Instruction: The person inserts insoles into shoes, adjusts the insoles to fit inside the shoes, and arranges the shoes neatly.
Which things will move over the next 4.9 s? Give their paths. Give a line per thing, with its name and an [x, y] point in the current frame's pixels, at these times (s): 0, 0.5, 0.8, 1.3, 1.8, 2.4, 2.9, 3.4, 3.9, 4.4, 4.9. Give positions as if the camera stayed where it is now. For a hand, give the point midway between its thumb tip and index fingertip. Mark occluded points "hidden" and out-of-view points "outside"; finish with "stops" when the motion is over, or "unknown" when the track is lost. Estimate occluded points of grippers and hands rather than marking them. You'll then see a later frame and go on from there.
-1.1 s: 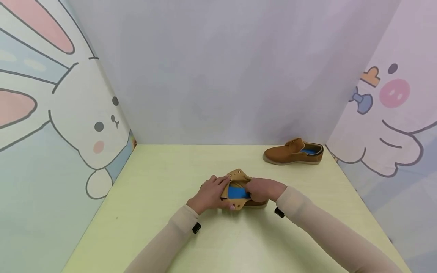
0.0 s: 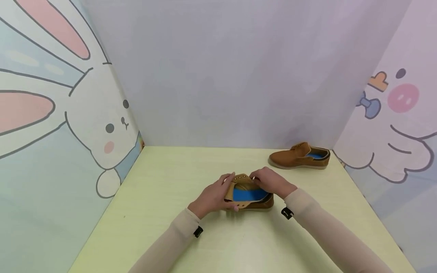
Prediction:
left hand: [238, 193] [236, 187] [236, 185] [229, 198] [237, 200] [241, 192] [240, 195] [241, 195] [240, 195] [239, 195] [229, 188]
right hand: [253, 184] [254, 184] [254, 184] [253, 184] [250, 184] [247, 189] [252, 192] [252, 191] [251, 189] [249, 187] [251, 192]

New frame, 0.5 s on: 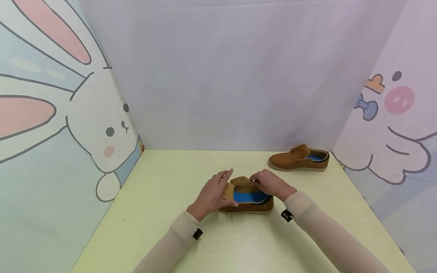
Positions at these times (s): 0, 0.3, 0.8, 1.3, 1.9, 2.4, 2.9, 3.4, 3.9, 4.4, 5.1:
left hand: [236, 189] [236, 188] [229, 200] [237, 202] [241, 194] [240, 197] [240, 198] [240, 197] [239, 198] [228, 191] [210, 186]
right hand: [254, 186] [254, 186] [253, 186] [250, 186] [247, 191] [252, 194] [252, 193] [251, 191] [249, 189] [251, 195] [253, 201]

